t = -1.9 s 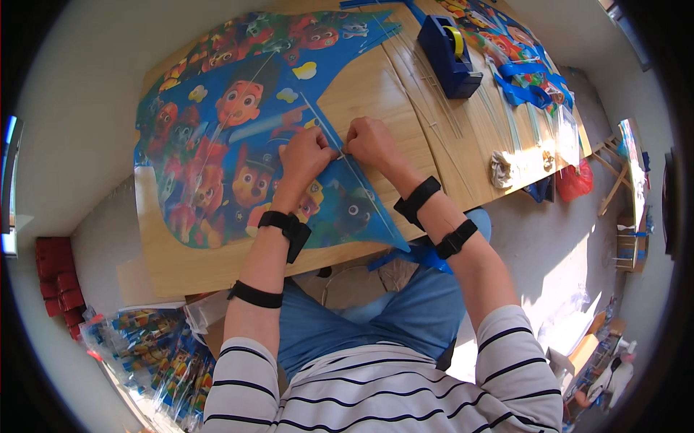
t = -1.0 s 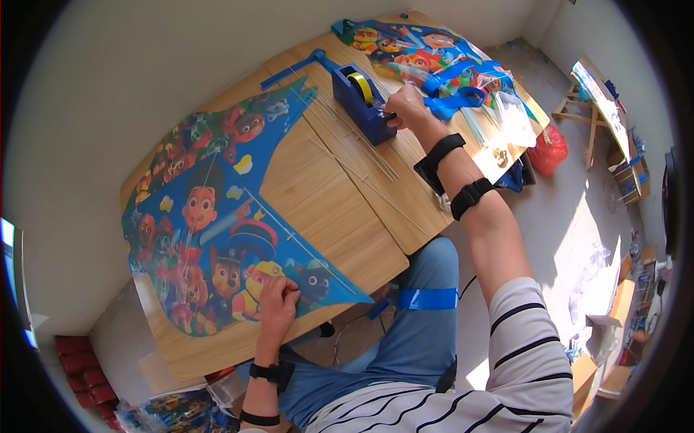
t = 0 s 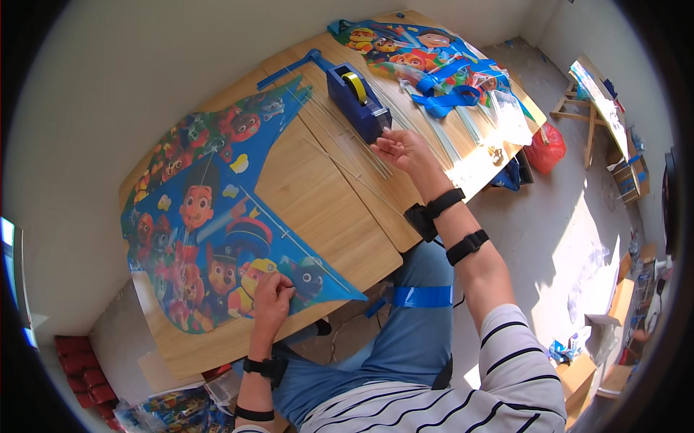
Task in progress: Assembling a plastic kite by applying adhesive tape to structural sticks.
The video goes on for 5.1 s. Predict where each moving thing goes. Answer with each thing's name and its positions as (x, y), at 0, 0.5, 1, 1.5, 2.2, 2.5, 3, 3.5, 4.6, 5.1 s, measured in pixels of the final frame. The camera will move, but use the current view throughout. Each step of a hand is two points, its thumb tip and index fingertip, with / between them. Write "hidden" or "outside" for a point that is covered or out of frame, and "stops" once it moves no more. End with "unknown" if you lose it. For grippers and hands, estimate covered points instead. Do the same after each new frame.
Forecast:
strip of clear adhesive tape: (381, 129) (394, 142) (275, 215) (276, 210) (277, 211) (275, 211) (275, 211) (273, 211) hidden hidden
left hand: (291, 291)/(287, 288) (294, 292)/(290, 289) (289, 294)/(284, 288) (303, 275)/(297, 267) (311, 268)/(300, 257) (313, 268)/(301, 255) stops
right hand: (388, 130)/(388, 131) (398, 141)/(398, 142) (300, 234)/(302, 232) (306, 228)/(307, 225) (305, 227)/(309, 224) (301, 230)/(310, 229) (300, 225)/(307, 221) (300, 224)/(305, 221) (338, 255)/(340, 247) (347, 241)/(346, 237)

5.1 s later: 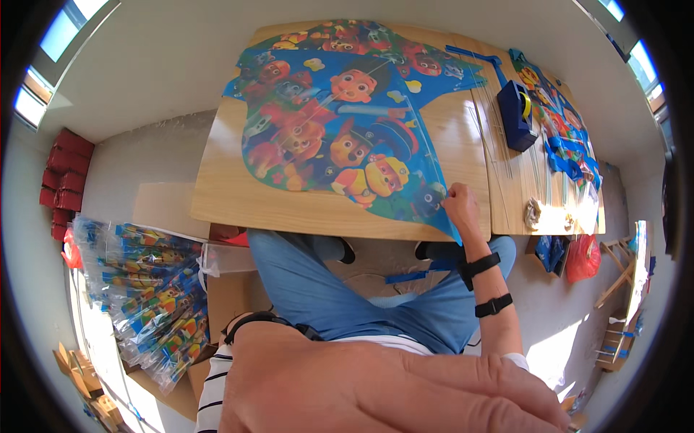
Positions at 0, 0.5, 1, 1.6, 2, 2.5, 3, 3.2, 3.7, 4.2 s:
blue cartoon-printed plastic kite sheet: (334, 119) (390, 125) (400, 116) (355, 125) (350, 163) (357, 146) (351, 147) stops
crumpled beige rag: (532, 213) (532, 213) (532, 213) (532, 213) (532, 213) (532, 213) (531, 207) (532, 216) (504, 217) (499, 216)
left hand: outside (342, 205)/(326, 166) (364, 210)/(358, 162) (434, 238)/(428, 191) (410, 244)/(416, 206) (308, 189)/(301, 152) (307, 184)/(308, 148) (384, 198)/(391, 168) (508, 218)/(509, 209) (499, 203)/(497, 196)
right hand: (452, 201)/(452, 198) (538, 146)/(537, 141) (509, 37)/(505, 37) (382, 100)/(378, 95) (424, 168)/(424, 152) (411, 219)/(434, 190) (515, 210)/(529, 198) (533, 215)/(537, 210) (514, 207)/(507, 213) (508, 209)/(508, 204)

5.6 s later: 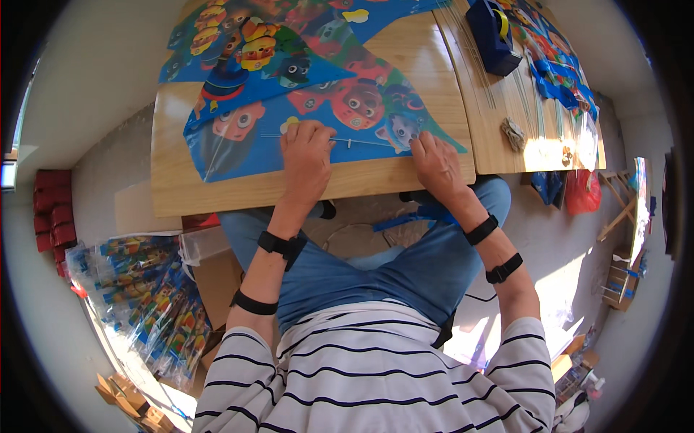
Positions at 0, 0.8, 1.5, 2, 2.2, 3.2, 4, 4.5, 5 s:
thin white kite stick: (349, 141) (353, 134) (353, 149) (346, 155) (348, 155) stops
left hand: (332, 144)/(333, 137) (349, 135)/(352, 132) (313, 156)/(306, 136) (303, 162)/(298, 145) (333, 160)/(335, 151) (347, 160)/(346, 158) (346, 159)/(347, 158) stops
right hand: (420, 154)/(419, 152) (446, 146)/(450, 143) (458, 162)/(462, 144) (452, 174)/(456, 156) (453, 177)/(458, 161) (447, 182)/(453, 160) (447, 181)/(454, 160) (444, 155)/(448, 154) unknown

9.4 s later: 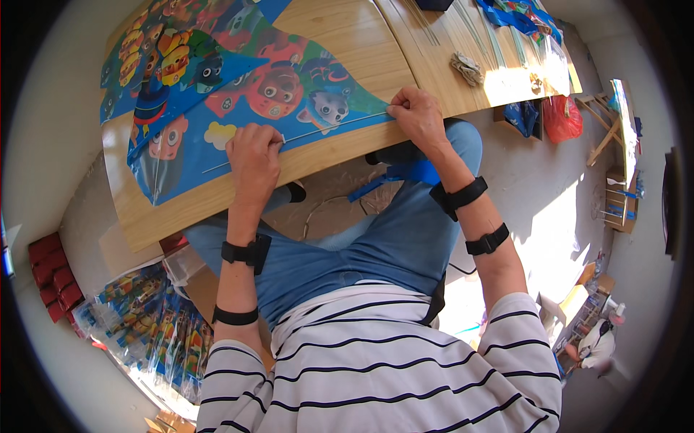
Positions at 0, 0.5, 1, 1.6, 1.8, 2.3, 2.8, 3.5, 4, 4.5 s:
crumpled beige rag: (467, 69) (467, 69) (467, 69) (467, 69) (467, 69) (467, 69) (460, 65) (435, 96) (473, 80) (473, 80)
left hand: (278, 143)/(278, 142) (277, 144)/(278, 142) (278, 144)/(278, 142) (278, 144)/(279, 141) (278, 142)/(277, 141) (275, 143)/(275, 143) (283, 141)/(281, 136) (428, 85)/(426, 84) (392, 119)/(386, 114) (379, 113)/(372, 109)
right hand: (391, 109)/(395, 107) (391, 109)/(395, 108) (392, 109)/(396, 107) (393, 109)/(396, 107) (394, 108)/(395, 107) (393, 110)/(395, 107) (458, 76)/(463, 68) (441, 80)/(446, 91) (425, 41)/(427, 43) (422, 41)/(424, 42)

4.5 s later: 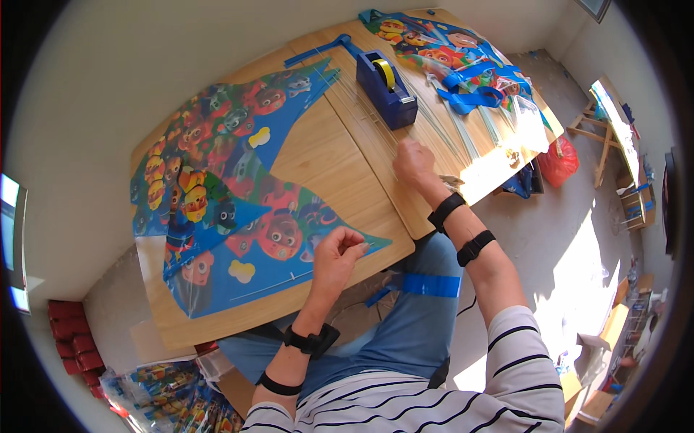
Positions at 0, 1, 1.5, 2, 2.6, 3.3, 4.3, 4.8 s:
thin white kite stick: (374, 128) (354, 142) (351, 146) (318, 227) (307, 238) (322, 240) (366, 202) (436, 189)
strip of clear adhesive tape: hidden hidden hidden hidden hidden hidden (447, 119) (489, 260)
left hand: (366, 245)/(360, 243) (347, 233)/(346, 231) (321, 232)/(322, 224) (320, 233)/(325, 226) (294, 234)/(298, 235) (316, 239)/(319, 239) (359, 200)/(362, 202) (433, 185)/(434, 187)
right hand: (402, 157)/(403, 156) (376, 180)/(384, 179) (390, 196)/(389, 193) (389, 284)/(397, 285) (391, 240)/(390, 233) (404, 93)/(408, 95) (486, 139)/(483, 132) (511, 299)/(505, 299)

